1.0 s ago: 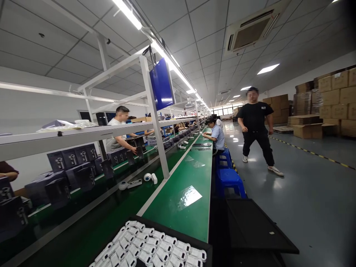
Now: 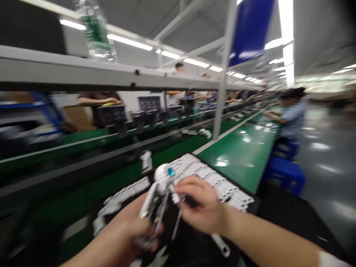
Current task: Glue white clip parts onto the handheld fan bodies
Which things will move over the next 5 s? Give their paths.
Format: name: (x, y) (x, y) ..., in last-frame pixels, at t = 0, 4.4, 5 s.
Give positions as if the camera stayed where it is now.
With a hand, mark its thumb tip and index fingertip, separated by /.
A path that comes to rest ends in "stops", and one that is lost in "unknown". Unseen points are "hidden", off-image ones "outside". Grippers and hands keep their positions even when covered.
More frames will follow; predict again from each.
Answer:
right hand: (176, 206)/(168, 197) (194, 189)/(191, 190) unknown

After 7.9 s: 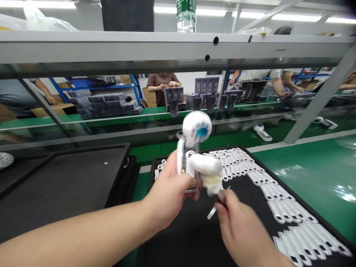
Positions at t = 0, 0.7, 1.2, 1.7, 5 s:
white handheld fan: (190, 151) (207, 172) (190, 163) (193, 161) hidden
cloth-wrapped hammer: (214, 185) (224, 156) (229, 181) (339, 229) hidden
white clip part: (190, 163) (205, 189) (186, 172) (193, 170) hidden
left hand: (194, 181)/(192, 160) (216, 211)/(214, 177) (190, 158)/(195, 166) (206, 186)/(197, 168) (159, 193)/(161, 152)
right hand: (224, 202)/(221, 210) (225, 172)/(222, 179) (237, 199)/(242, 214) (274, 227)/(260, 233) unknown

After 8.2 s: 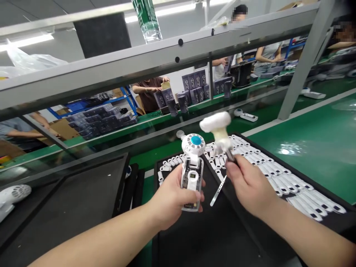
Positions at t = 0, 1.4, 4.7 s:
white handheld fan: (192, 171) (180, 159) hidden
cloth-wrapped hammer: (224, 145) (202, 215) (197, 226)
white clip part: (192, 183) (181, 169) hidden
left hand: (205, 196)/(197, 175) (194, 178)/(188, 167) (173, 201)/(173, 159)
right hand: (228, 165)/(230, 175) (223, 229)/(222, 235) (226, 194)/(219, 192)

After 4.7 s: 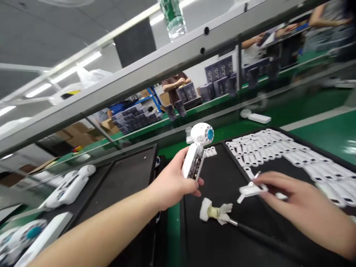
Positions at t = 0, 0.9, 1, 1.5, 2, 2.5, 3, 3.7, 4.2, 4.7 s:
white handheld fan: (196, 154) (205, 159) (195, 154) (189, 151) (193, 155) (192, 159) (200, 158) (221, 170) stops
cloth-wrapped hammer: (227, 217) (227, 217) (227, 217) (291, 189) (230, 175) (236, 181) (220, 209) stops
metal tweezers: (248, 188) (248, 188) (248, 188) (248, 188) (248, 188) (248, 188) (242, 193) (219, 184) (221, 186) (219, 188)
white clip part: (253, 190) (208, 172) (199, 164) (193, 159) (195, 164) (193, 173) (202, 169) (214, 183) stops
left hand: (200, 188)/(197, 150) (213, 187)/(206, 156) (206, 176)/(199, 151) (201, 174)/(196, 152) (206, 174)/(201, 157) (192, 154)/(197, 162) (211, 177)/(207, 165) (219, 189)/(219, 180) (220, 189)/(219, 179) (217, 190)/(218, 180)
right hand: (257, 190)/(249, 187) (217, 197)/(217, 175) (233, 219)/(226, 195) (253, 198)/(245, 203) (243, 192)/(238, 188) (255, 200)/(249, 196) (249, 191)/(242, 190) (237, 186)/(242, 194) (245, 190)/(243, 196) (247, 194)/(240, 199)

